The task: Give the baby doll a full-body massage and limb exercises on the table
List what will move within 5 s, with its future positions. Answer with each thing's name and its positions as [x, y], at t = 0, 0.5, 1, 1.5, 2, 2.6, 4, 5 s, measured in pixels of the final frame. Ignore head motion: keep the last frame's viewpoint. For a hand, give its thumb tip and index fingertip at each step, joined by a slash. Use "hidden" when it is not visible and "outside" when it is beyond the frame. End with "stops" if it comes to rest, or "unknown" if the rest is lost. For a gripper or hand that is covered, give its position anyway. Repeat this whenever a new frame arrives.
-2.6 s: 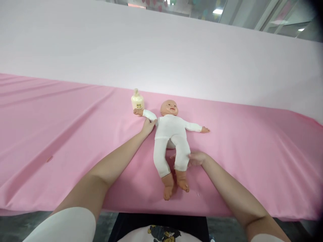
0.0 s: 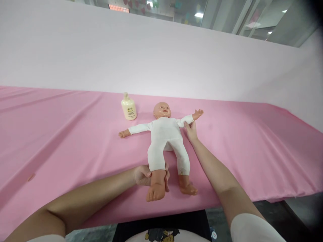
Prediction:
left hand: [150, 178]/[166, 171] [152, 149]/[163, 161] [157, 154]/[170, 163] [150, 173]/[172, 175] [154, 144]/[166, 151] [141, 180]/[165, 183] [151, 186]/[166, 181] [152, 183]/[167, 177]
right hand: [185, 122]/[187, 119] [176, 128]/[175, 122] [176, 128]/[175, 123] [182, 123]/[185, 118] [176, 129]/[173, 125] [184, 122]/[183, 121] [178, 125]/[183, 119] [183, 124]/[184, 122]

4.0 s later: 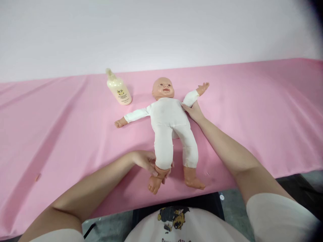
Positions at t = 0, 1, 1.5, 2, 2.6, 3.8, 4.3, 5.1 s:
left hand: [156, 179]/[172, 170] [157, 176]/[173, 165] [155, 146]/[161, 152] [160, 147]/[166, 149] unknown
right hand: [181, 104]/[186, 96] [187, 102]/[188, 98] [181, 107]/[178, 103] [178, 109]/[177, 106] [186, 103]/[184, 96] [187, 103]/[185, 98] [186, 104]/[185, 95] [182, 108]/[177, 104]

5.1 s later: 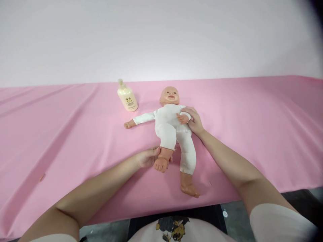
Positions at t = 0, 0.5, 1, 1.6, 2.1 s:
left hand: [158, 149]/[172, 153] [160, 166]/[174, 169] [153, 153]/[169, 163] [154, 144]/[169, 156] [157, 171]/[171, 176]
right hand: [185, 117]/[181, 112] [190, 112]/[192, 104] [190, 112]/[190, 108] [183, 119]/[179, 113] [192, 111]/[192, 109]

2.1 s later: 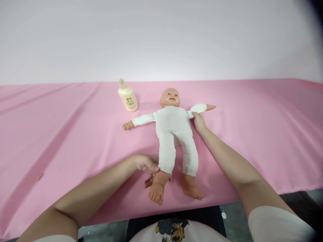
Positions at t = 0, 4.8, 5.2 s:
left hand: [157, 171]/[171, 176] [159, 182]/[177, 176] [158, 155]/[171, 154]
right hand: [192, 112]/[192, 110] [197, 108]/[198, 102] [186, 115]/[184, 111]

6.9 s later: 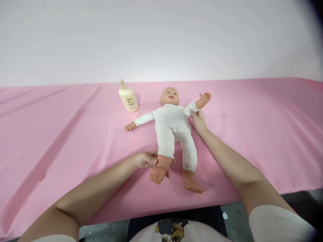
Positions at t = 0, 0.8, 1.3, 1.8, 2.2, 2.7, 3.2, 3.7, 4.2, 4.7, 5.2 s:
left hand: [156, 163]/[174, 163] [153, 144]/[167, 149] [152, 155]/[169, 161] [155, 150]/[170, 156] [158, 155]/[172, 156] [154, 174]/[173, 173] [159, 157]/[175, 158] [156, 174]/[175, 177] [156, 147]/[171, 160] [158, 151]/[174, 165] [158, 157]/[173, 173]
right hand: [191, 110]/[191, 107] [182, 119]/[178, 114] [195, 108]/[192, 107] [188, 113]/[187, 108] [185, 115]/[181, 111] [193, 109]/[192, 105] [188, 117]/[179, 114] [191, 110]/[191, 106] [188, 114]/[185, 107] [187, 114]/[185, 108] [195, 109]/[192, 105]

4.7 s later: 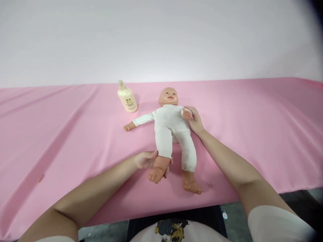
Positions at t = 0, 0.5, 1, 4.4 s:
left hand: [157, 152]/[173, 166] [157, 157]/[172, 173] [158, 146]/[172, 161] [182, 104]/[176, 99]
right hand: [186, 114]/[184, 108] [193, 109]/[191, 105] [185, 118]/[179, 113] unknown

